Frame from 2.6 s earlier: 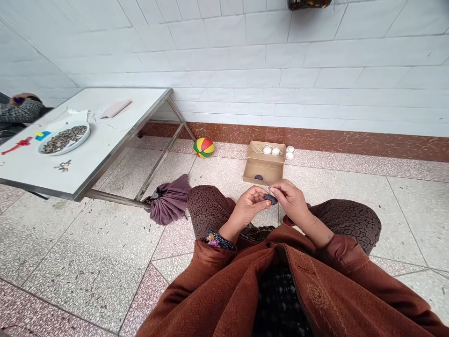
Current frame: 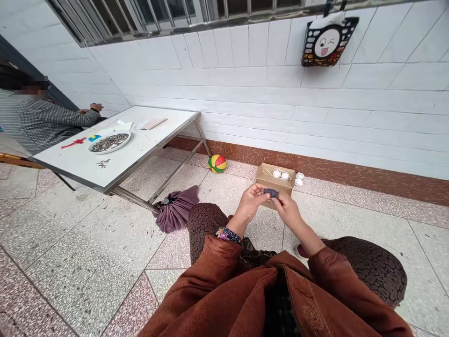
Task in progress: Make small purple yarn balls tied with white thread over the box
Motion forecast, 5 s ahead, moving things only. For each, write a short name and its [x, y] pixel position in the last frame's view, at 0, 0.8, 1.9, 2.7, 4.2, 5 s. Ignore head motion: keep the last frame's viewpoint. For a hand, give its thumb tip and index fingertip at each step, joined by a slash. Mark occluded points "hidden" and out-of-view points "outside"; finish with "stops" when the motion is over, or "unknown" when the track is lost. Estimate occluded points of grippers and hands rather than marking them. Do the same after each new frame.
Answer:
small purple yarn ball with white thread: [271, 193] [268, 201] [269, 201] [274, 203] [263, 202] [267, 211]
left hand: [272, 195]/[265, 191] [273, 205]/[267, 200] [269, 202]/[265, 201] [273, 207]/[269, 203] [265, 206]/[261, 201] [266, 217]/[264, 202]
right hand: [271, 197]/[269, 200] [271, 204]/[268, 206] [268, 212]/[266, 215] [274, 207]/[271, 215] [268, 218]/[263, 219] [271, 208]/[268, 211]

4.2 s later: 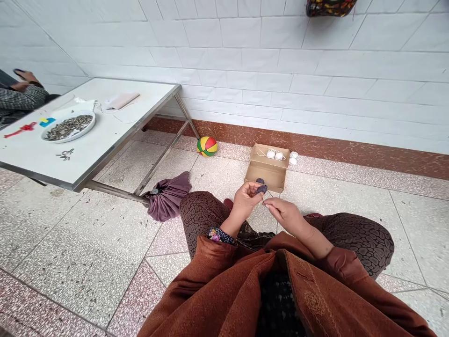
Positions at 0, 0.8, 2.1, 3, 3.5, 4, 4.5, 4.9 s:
small purple yarn ball with white thread: [262, 189] [266, 199] [269, 199] [269, 202] [265, 202] [264, 195] [271, 196] [262, 194]
left hand: [265, 193]/[260, 188] [266, 204]/[263, 188] [268, 205]/[267, 187] [268, 206]/[269, 187] [268, 207]/[270, 198] [269, 202]/[265, 192] [274, 203]/[271, 195] [264, 195]/[259, 192]
right hand: [267, 205]/[262, 205] [271, 195]/[267, 198] [268, 201]/[267, 206] [272, 195]/[270, 199] [269, 202]/[267, 205] [270, 202]/[267, 202] [274, 198]/[273, 199] [273, 203]/[271, 203]

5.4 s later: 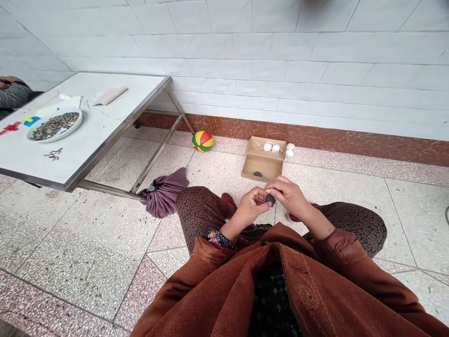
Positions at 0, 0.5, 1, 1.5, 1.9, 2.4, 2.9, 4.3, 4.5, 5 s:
small purple yarn ball with white thread: [270, 198] [262, 189] [269, 198] [256, 190] [249, 167] [256, 145] [267, 142] [273, 148] [271, 145] [272, 149]
left hand: [275, 205]/[266, 199] [264, 194]/[257, 189] [270, 203]/[263, 197] [263, 196]/[254, 191] [252, 171]/[243, 168] [258, 147]/[250, 137] [269, 143]/[265, 140] [275, 150]/[269, 139] [273, 145]/[268, 136] [274, 152]/[270, 140]
right hand: [267, 190]/[264, 193] [269, 197]/[268, 200] [266, 186]/[264, 191] [260, 197]/[258, 200] [254, 187]/[254, 191] [255, 138]/[256, 146] [268, 136]/[267, 140] [276, 140]/[273, 144] stops

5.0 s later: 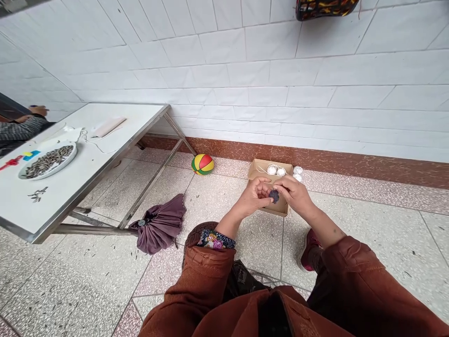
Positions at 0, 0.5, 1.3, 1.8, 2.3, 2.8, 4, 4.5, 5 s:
small purple yarn ball with white thread: [274, 196] [265, 186] [267, 189] [267, 190] [263, 189] [266, 192] [256, 182] [272, 195] [265, 188]
left hand: [275, 201]/[270, 182] [266, 190]/[266, 182] [269, 191]/[272, 183] [268, 194]/[271, 183] [269, 193]/[266, 188] [270, 197]/[270, 181] [258, 183]/[259, 177] [272, 198]/[272, 182] [268, 193]/[267, 186]

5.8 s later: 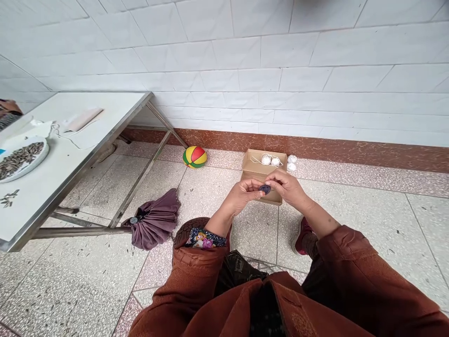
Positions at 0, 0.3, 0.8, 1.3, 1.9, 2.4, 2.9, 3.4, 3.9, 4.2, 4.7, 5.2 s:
small purple yarn ball with white thread: [265, 189] [261, 184] [265, 191] [257, 185] [255, 184] [262, 185] [263, 187] [255, 179] [263, 183] [254, 179] [265, 187] [256, 182]
left hand: [266, 194]/[264, 188] [260, 187]/[256, 181] [267, 196]/[261, 189] [262, 190]/[255, 185] [260, 187]/[252, 182] [262, 190]/[257, 183] [264, 193]/[259, 186] [259, 183]/[252, 178] [263, 189]/[257, 182] [256, 184]/[249, 174] [265, 193]/[258, 176] [260, 186]/[254, 180]
right hand: [266, 180]/[265, 184] [263, 184]/[262, 188] [268, 182]/[266, 186] [264, 189]/[263, 191] [259, 193]/[258, 196] [263, 183]/[262, 187] [264, 181]/[262, 184] [257, 193]/[255, 195] [262, 178]/[261, 182] [257, 191]/[257, 195] [263, 177]/[261, 181] [260, 189]/[257, 191]

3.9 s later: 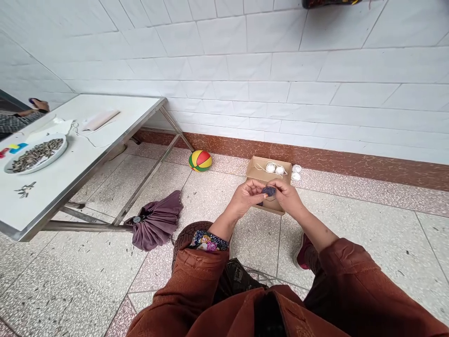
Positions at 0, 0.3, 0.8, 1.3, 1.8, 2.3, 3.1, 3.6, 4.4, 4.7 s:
small purple yarn ball with white thread: [269, 191] [260, 186] [270, 194] [262, 189] [266, 192] [269, 195] [260, 186] [269, 196] [268, 196] [263, 190]
left hand: [268, 196]/[263, 189] [262, 191]/[255, 181] [270, 201]/[264, 184] [266, 194]/[260, 187] [267, 194]/[263, 189] [270, 198]/[266, 191] [264, 191]/[261, 183] [270, 200]/[272, 183] [269, 199]/[270, 184] [265, 193]/[267, 184]
right hand: [268, 186]/[266, 190] [262, 199]/[262, 203] [269, 185]/[266, 189] [265, 197]/[262, 199] [268, 189]/[265, 192] [268, 185]/[269, 188] [267, 196]/[264, 198] [269, 187]/[267, 191] [270, 188]/[270, 191] [269, 192]/[268, 196]

